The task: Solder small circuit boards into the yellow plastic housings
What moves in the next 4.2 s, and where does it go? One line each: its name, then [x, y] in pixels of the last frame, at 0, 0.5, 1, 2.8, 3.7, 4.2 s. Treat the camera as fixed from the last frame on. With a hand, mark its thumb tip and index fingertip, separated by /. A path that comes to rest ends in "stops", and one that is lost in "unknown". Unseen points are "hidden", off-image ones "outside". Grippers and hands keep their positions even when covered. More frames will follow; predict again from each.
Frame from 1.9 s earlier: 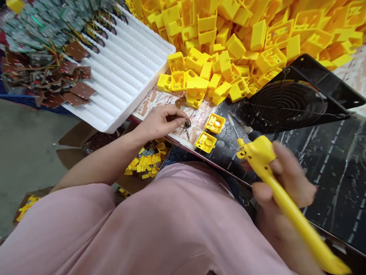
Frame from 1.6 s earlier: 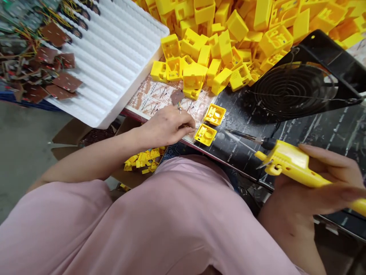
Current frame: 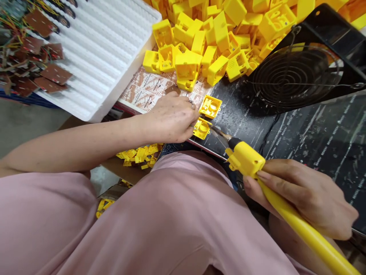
yellow soldering gun: [259, 177] [260, 169] hidden [267, 136] [225, 92] hidden
left hand: [189, 126]/[186, 128] [193, 123]/[188, 128] [194, 121]/[195, 124] [170, 100]/[170, 93] [179, 104]/[181, 105] [193, 100]/[195, 103]
right hand: [245, 177]/[248, 179] [241, 167]/[278, 154] unknown

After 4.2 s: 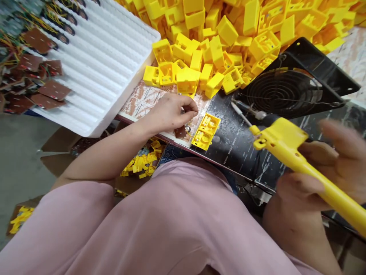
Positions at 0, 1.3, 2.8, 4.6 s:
yellow soldering gun: hidden [267, 159] hidden [289, 166]
left hand: [193, 113]/[195, 115] [199, 115]/[196, 116] [199, 120]/[197, 124] [180, 129]/[180, 108]

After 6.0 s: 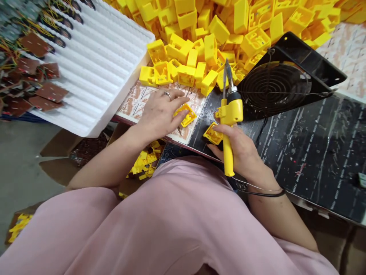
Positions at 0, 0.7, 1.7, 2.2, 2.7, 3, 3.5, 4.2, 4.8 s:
yellow soldering gun: [228, 122] [238, 120] [243, 102] [238, 108] [238, 109] [238, 108] [241, 108] [218, 122] [244, 140]
yellow plastic housing: [185, 115] [194, 127] [201, 135] stops
yellow plastic housing: [214, 134] [217, 131] [208, 119] [208, 119] stops
small wired circuit board: hidden hidden hidden hidden hidden outside [155, 50] [165, 77] [165, 77]
small wired circuit board: hidden hidden hidden hidden hidden hidden [156, 73] [155, 85] [155, 85]
left hand: [185, 113]/[189, 101] [191, 135]/[205, 112] [195, 133]/[203, 117] [65, 71]/[51, 63] outside outside [153, 57]/[153, 54] [155, 132]/[165, 130] [175, 121]/[172, 124]
right hand: [212, 144]/[214, 129] [214, 139]/[220, 123] [218, 118]/[224, 98] [214, 124]/[224, 103] [214, 123]/[222, 106] [216, 124]/[221, 108] [217, 126]/[222, 112] [202, 141]/[204, 127] [216, 146]/[224, 145]

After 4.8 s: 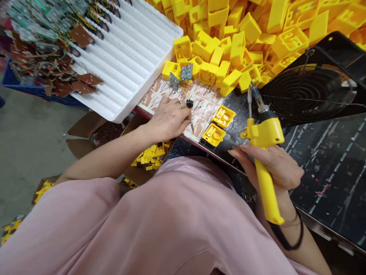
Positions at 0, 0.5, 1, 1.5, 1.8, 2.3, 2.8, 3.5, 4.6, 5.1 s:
yellow soldering gun: [261, 145] [284, 159] [296, 160] [306, 163] [307, 166] [262, 174] [261, 176] [273, 175] [258, 182] hidden
left hand: [189, 117]/[186, 120] [189, 120]/[186, 115] [181, 119]/[181, 124] [183, 123]/[183, 128] [195, 126]/[195, 128] [208, 125]/[205, 128] [208, 124]/[205, 128] [207, 128]/[202, 128] [203, 129]/[197, 133] [204, 129]/[199, 133]
right hand: [229, 148]/[238, 147] [259, 162]/[302, 137] [313, 168]/[315, 142] [338, 165]/[318, 144] [349, 163]/[305, 144] [250, 167]/[261, 167] [249, 168]/[258, 177] [256, 169]/[288, 155] [249, 186]/[254, 189] unknown

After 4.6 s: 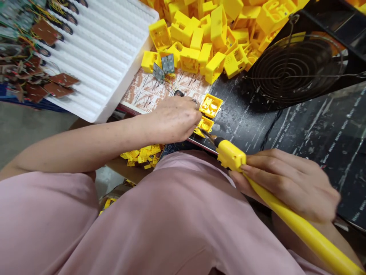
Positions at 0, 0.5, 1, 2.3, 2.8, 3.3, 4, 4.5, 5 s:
yellow soldering gun: [246, 172] hidden hidden [266, 128] [315, 151] [254, 162] [259, 158] [263, 156] [261, 154]
yellow plastic housing: [204, 126] [204, 126] [204, 126] [204, 126] [204, 126] [204, 126] [204, 126] [200, 134] [199, 134]
small wired circuit board: [168, 63] [168, 63] hidden [167, 107] [166, 96] [165, 84] stops
left hand: [191, 121]/[187, 126] [193, 122]/[189, 126] [164, 63]/[175, 68] [167, 96]/[173, 92] [191, 104]/[194, 106] [197, 113]/[192, 117] [196, 116]/[193, 118] [195, 123]/[191, 112] [201, 107]/[198, 110]

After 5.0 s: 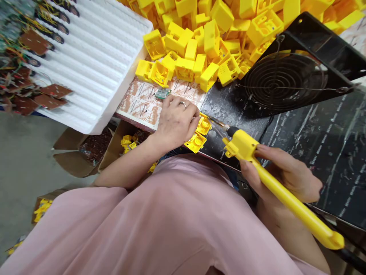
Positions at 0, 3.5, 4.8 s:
yellow soldering gun: [254, 162] [264, 127] [305, 145]
left hand: [196, 115]/[194, 117] [166, 97]/[173, 91] [190, 107]/[191, 109]
right hand: [236, 159]/[255, 143] [233, 141]/[230, 129] [316, 154]/[336, 113]

